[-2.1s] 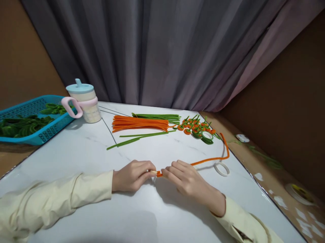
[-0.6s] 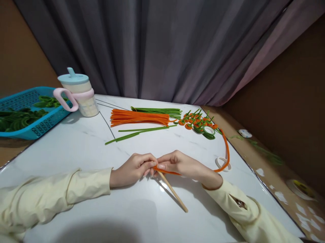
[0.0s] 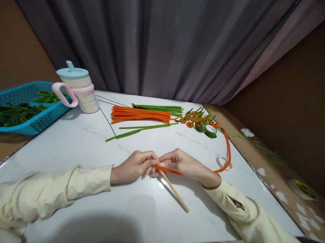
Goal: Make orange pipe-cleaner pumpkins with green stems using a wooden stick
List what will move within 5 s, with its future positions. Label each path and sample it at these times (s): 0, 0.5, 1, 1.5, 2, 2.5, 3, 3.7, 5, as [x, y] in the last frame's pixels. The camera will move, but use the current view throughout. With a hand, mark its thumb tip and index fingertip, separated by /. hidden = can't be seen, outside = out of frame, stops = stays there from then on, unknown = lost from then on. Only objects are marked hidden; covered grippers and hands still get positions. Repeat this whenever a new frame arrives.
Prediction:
long orange pipe cleaner: [219, 171] [217, 172] [219, 167] [214, 162] [214, 164] [211, 165] [210, 167] [210, 166] [213, 174]
wooden stick: [173, 189] [171, 193] [173, 191] [170, 190] [175, 182] [169, 163] [180, 177] [187, 149] [179, 149]
left hand: [159, 160]/[158, 168] [157, 161]/[157, 169] [160, 162]/[157, 170] [159, 160]/[154, 168] [161, 156]/[156, 163] [160, 153]/[152, 162] [161, 151]/[152, 162] [160, 146]/[158, 162] [154, 153]/[161, 152]
right hand: [158, 164]/[151, 172] [154, 165]/[152, 174] [159, 165]/[158, 169] [168, 161]/[160, 166] [162, 160]/[161, 163] [159, 161]/[158, 164] [161, 157]/[157, 161] [164, 152]/[159, 156] [168, 162]/[162, 167]

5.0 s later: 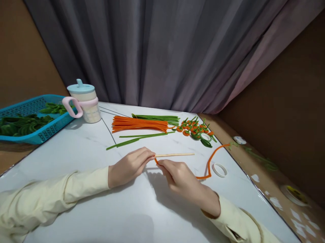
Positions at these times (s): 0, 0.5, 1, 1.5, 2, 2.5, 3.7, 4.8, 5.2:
long orange pipe cleaner: [203, 178] [207, 160] [208, 169] [209, 165] [221, 175] [223, 178] [206, 150] [195, 169] [202, 150]
wooden stick: [174, 155] [162, 156] [166, 159] [165, 164] [180, 196] [179, 189] [159, 153] [171, 143] [168, 162]
left hand: [151, 159]/[158, 159] [152, 156]/[158, 161] [156, 149]/[157, 159] [151, 161]/[151, 169] [147, 171]/[156, 178] [147, 179]/[163, 180] [146, 148]/[150, 153] [146, 141]/[148, 146] [149, 152]/[150, 160]
right hand: [164, 168]/[159, 172] [172, 153]/[166, 162] [176, 155]/[166, 159] [169, 158]/[164, 162] [155, 171]/[160, 178] [156, 174]/[159, 177] [175, 158]/[168, 165] [160, 167]/[154, 168] [175, 154]/[166, 157]

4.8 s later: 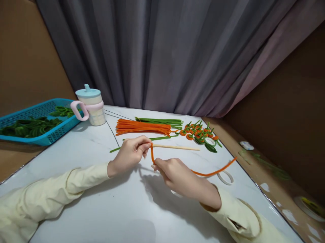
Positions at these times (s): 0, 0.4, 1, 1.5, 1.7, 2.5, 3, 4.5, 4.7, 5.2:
long orange pipe cleaner: [198, 174] [206, 155] [195, 162] [173, 158] [182, 182] [191, 227] [191, 226] [182, 173] [182, 170] [182, 177]
wooden stick: [174, 147] [170, 166] [184, 157] [171, 135] [180, 153] [177, 170] [177, 171] [156, 121] [155, 131] [157, 134]
white tape roll: [225, 177] [225, 177] [225, 177] [225, 177] [225, 177] [227, 172] [213, 141] [211, 139] stops
left hand: [148, 144]/[151, 150] [152, 156]/[153, 164] [153, 148]/[158, 153] [151, 146]/[148, 149] [156, 158]/[156, 161] [162, 165]/[158, 172] [161, 166]/[157, 172] [142, 133]/[141, 135] [142, 140]/[141, 142] [144, 142]/[142, 145]
right hand: [163, 171]/[157, 172] [178, 159]/[169, 160] [158, 157]/[155, 165] [194, 173]/[179, 172] [210, 196]/[186, 186] [225, 173]/[226, 161] [211, 141]/[212, 137] [169, 166]/[170, 172] [185, 176]/[183, 175] [198, 165]/[197, 161]

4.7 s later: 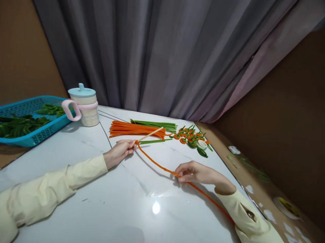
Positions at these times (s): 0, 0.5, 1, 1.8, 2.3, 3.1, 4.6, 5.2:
long orange pipe cleaner: [175, 174] [176, 180] [179, 182] [182, 188] [144, 141] [194, 147] [193, 168] [159, 150]
wooden stick: [150, 134] [152, 138] [153, 139] [154, 136] [158, 139] [166, 157] [166, 153] [175, 172]
left hand: [137, 143]/[136, 145] [138, 145]/[136, 148] [140, 146]/[136, 149] [140, 150]/[140, 147] [140, 137]/[140, 141] [142, 146]/[146, 154] [140, 144]/[148, 146] [149, 153]/[148, 163]
right hand: [179, 180]/[176, 179] [191, 168]/[189, 165] unknown

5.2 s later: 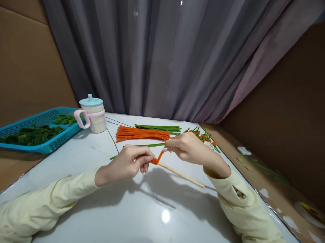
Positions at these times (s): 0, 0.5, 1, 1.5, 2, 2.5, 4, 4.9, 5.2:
long orange pipe cleaner: [162, 153] [196, 151] [153, 155] [153, 150] [151, 147] [152, 152] [205, 153] [190, 162] [213, 157]
wooden stick: [179, 174] [163, 126] [162, 138] [161, 153] [159, 151] [175, 158] [170, 169] [164, 148] [161, 158]
left hand: [152, 156]/[153, 165] [145, 141]/[144, 140] [138, 157]/[155, 155] [145, 147]/[155, 150] [152, 138]/[151, 151] [155, 148]/[152, 156] [148, 156]/[148, 163] [143, 145]/[149, 145] [142, 151]/[151, 156]
right hand: [170, 147]/[169, 154] [156, 144]/[159, 153] [162, 157]/[158, 160] [158, 145]/[165, 156] [162, 146]/[163, 153] [153, 149]/[163, 160] [176, 152]/[165, 155] [157, 162]/[152, 162] [168, 154]/[160, 156]

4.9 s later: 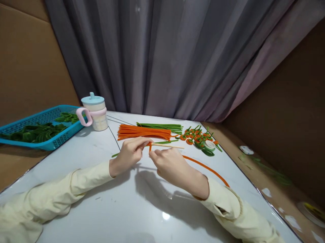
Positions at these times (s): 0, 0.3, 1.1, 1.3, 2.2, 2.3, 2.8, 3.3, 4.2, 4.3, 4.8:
long orange pipe cleaner: [193, 160] [216, 155] [207, 161] [210, 166] [184, 156] [185, 157] stops
wooden stick: [167, 146] [164, 156] [165, 128] [169, 133] [164, 171] [165, 170] [165, 174] [163, 171] stops
left hand: [146, 142]/[151, 143] [145, 149]/[154, 153] [150, 142]/[150, 141] [152, 138]/[155, 141] [161, 165]/[153, 173] stops
right hand: [160, 159]/[155, 160] [171, 152]/[163, 154] [164, 151]/[156, 146] [164, 152]/[157, 148] [174, 172]/[167, 174] [174, 173]/[166, 174] [170, 173]/[165, 176] [166, 169]/[164, 172] stops

